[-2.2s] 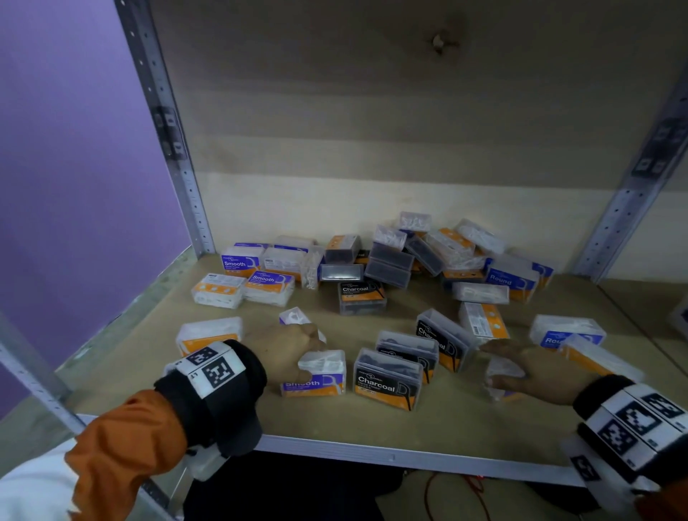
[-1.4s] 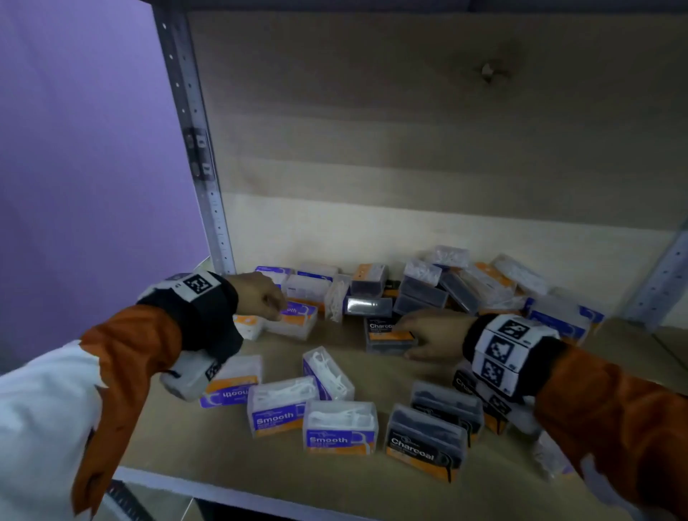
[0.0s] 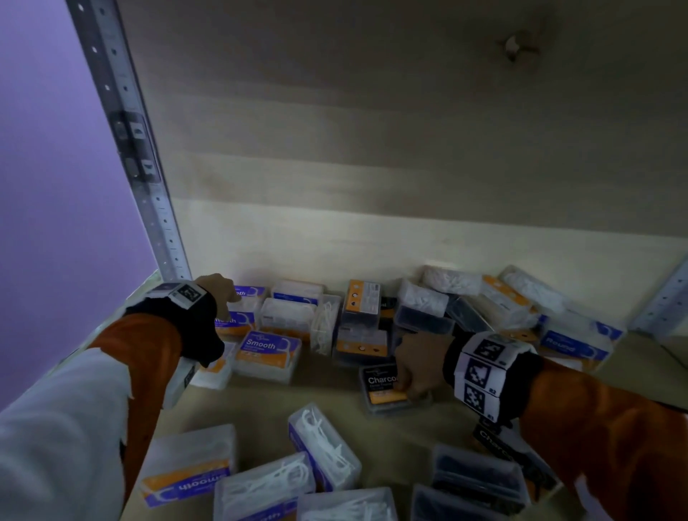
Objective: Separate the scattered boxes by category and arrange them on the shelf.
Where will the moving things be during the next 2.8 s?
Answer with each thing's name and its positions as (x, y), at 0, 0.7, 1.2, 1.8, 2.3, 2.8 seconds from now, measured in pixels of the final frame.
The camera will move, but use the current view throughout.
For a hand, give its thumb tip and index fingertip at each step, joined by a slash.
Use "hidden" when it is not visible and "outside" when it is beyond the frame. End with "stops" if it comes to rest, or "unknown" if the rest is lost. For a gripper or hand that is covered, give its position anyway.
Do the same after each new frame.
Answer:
black Charcoal floss pick box: (391, 387) (396, 393) (404, 402) (416, 402) (425, 405) (424, 406)
purple-label Smooth floss pick box: (235, 319) (234, 321) (233, 320) (232, 324) (201, 353) (182, 412)
left hand: (228, 312)/(238, 287) (221, 319)/(237, 288) (227, 311)/(239, 288) (228, 320)/(235, 292) (202, 345)/(218, 313) (180, 410)/(205, 370)
right hand: (404, 392)/(415, 391) (395, 403)/(384, 365) (402, 408)/(385, 364) (421, 397)/(400, 371) (431, 398)/(411, 373) (436, 396)/(422, 380)

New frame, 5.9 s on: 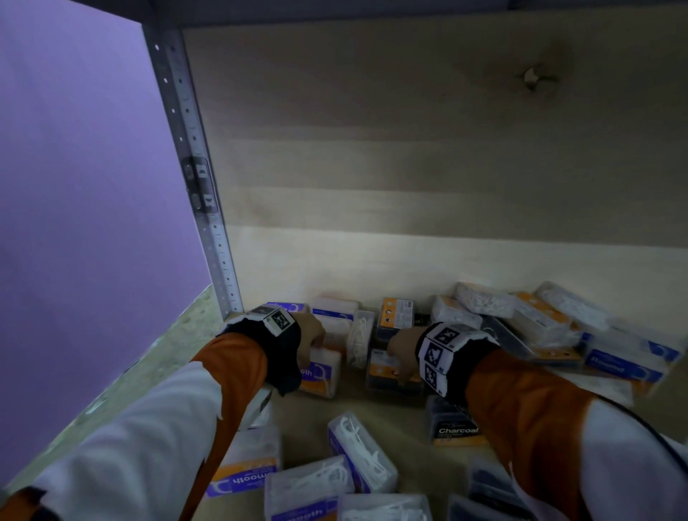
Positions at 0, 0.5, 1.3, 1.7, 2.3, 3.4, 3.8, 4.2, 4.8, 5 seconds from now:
purple-label Smooth floss pick box: (319, 372) (320, 377) (321, 376) (318, 376) (310, 396) (300, 417) stops
black Charcoal floss pick box: hidden hidden (398, 364) (394, 361) (389, 380) (416, 445) (423, 446) stops
purple-label Smooth floss pick box: (248, 386) (248, 386) (248, 386) (248, 386) (248, 386) (248, 386) (248, 386) (250, 373) (252, 371) (256, 369)
left hand: (308, 360)/(316, 339) (303, 370)/(314, 347) (304, 370)/(315, 348) (307, 370)/(316, 346) (304, 390)/(323, 365) (306, 398)/(313, 376) (254, 356)/(270, 336) (233, 373)/(256, 341) (246, 378)/(259, 340) (257, 362)/(257, 348)

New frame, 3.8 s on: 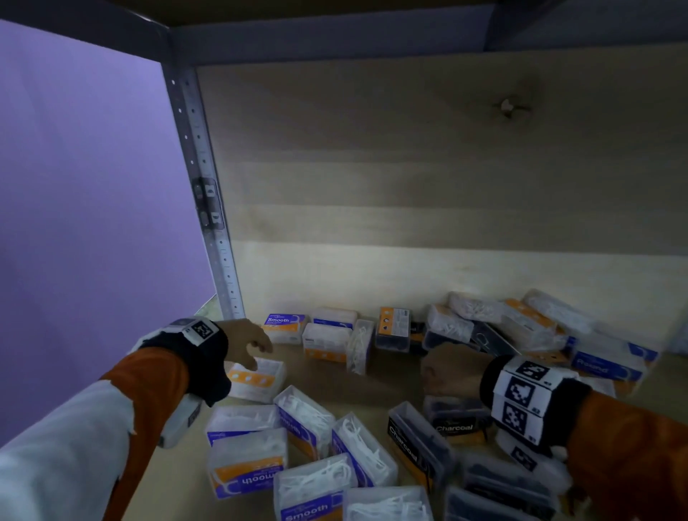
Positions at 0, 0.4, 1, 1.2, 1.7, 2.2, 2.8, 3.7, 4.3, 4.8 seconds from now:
purple-label Smooth floss pick box: (256, 379) (257, 378) (257, 379) (262, 376) (259, 367) (260, 364) (262, 363) (261, 365) (261, 374) (256, 390)
black Charcoal floss pick box: (446, 374) (442, 374) (439, 377) (436, 377) (425, 377) (423, 378) (427, 380) (427, 380) (425, 381) (441, 386)
left hand: (259, 363)/(274, 345) (239, 381)/(260, 350) (252, 386)/(263, 350) (262, 370)/(261, 357) (254, 343)/(262, 334) (268, 351)/(261, 330) (267, 353)/(263, 329) (265, 354)/(259, 331) (263, 366)/(268, 343) (255, 387)/(274, 363)
right hand: (420, 382)/(438, 396) (452, 371)/(466, 377) (459, 382)/(467, 382) (456, 379)/(464, 380) (444, 381)/(460, 390) (436, 385)/(453, 383) (449, 380)/(459, 391) (450, 370)/(452, 376) (437, 386)/(453, 369) (451, 385)/(439, 367)

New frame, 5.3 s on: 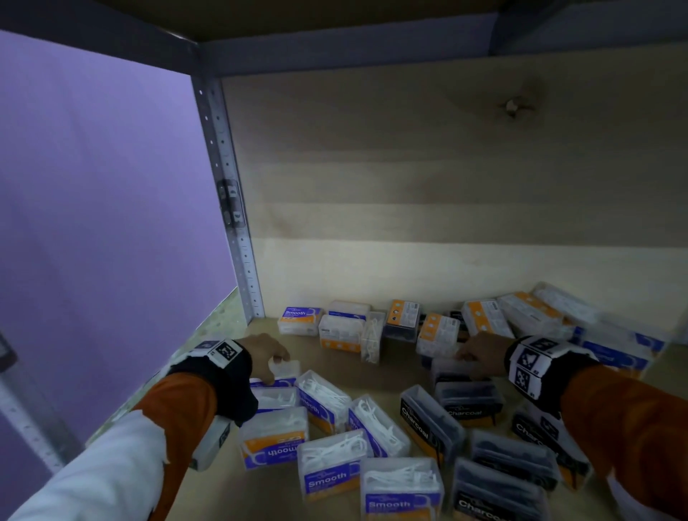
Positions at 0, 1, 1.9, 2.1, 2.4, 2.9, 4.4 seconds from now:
purple-label Smooth floss pick box: (300, 320) (300, 320) (301, 322) (296, 328) (284, 344) (281, 348) (276, 352)
purple-label Smooth floss pick box: (437, 335) (425, 323) (426, 325) (425, 325) (428, 329) hidden (448, 321)
left hand: (274, 375)/(290, 350) (282, 320)/(288, 314) (280, 327)/(288, 315) (277, 331)/(282, 323) (266, 342)/(266, 336) (263, 349)/(276, 326) (264, 350)/(271, 330)
right hand: (462, 367)/(453, 356) (441, 335)/(448, 330) (444, 329)/(457, 336) (444, 330)/(450, 328) (425, 332)/(447, 328) (414, 336)/(427, 327) (456, 327)/(468, 317)

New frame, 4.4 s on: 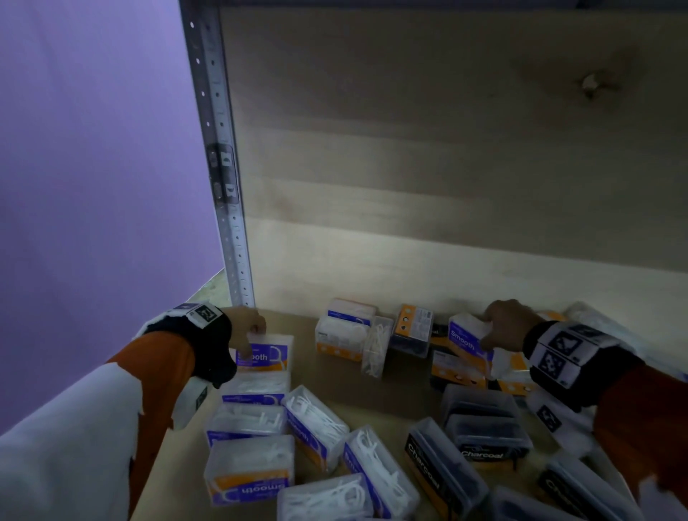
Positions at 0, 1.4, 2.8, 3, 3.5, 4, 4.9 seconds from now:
purple-label Smooth floss pick box: (470, 341) (334, 388) (338, 399) stops
black Charcoal floss pick box: (458, 371) (458, 371) (459, 370) (458, 370) (460, 368) (469, 360) (469, 371)
purple-label Smooth floss pick box: (341, 338) (341, 338) (337, 345) (338, 354) (334, 356) (336, 355) (335, 364)
left hand: (250, 351)/(261, 327) (262, 349)/(283, 331) (329, 344)/(331, 330) (322, 356)/(324, 340) (322, 352)/(333, 329) (332, 347)/(338, 332) (317, 372)/(349, 339)
right hand: (477, 348)/(490, 336) (349, 407)/(345, 373) (467, 361)/(463, 356) (468, 367)/(462, 356) (466, 373)/(476, 376) (466, 335)/(472, 346) (477, 371)/(458, 351)

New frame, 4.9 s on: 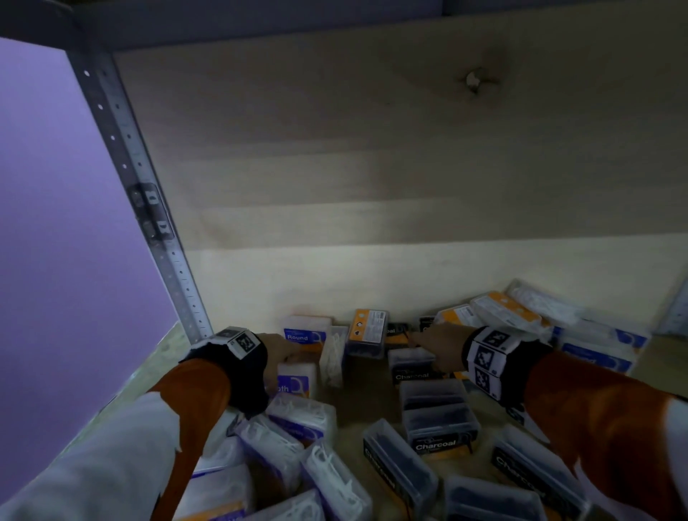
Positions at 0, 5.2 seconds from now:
purple-label Smooth floss pick box: (296, 381) (279, 396)
blue-label Round floss pick box: (307, 333) (294, 349)
black floss pick box with orange and white label: (368, 333) (364, 388)
left hand: (275, 394)/(308, 353) (276, 372)/(267, 335)
right hand: (430, 363)/(413, 345) (364, 380)/(376, 385)

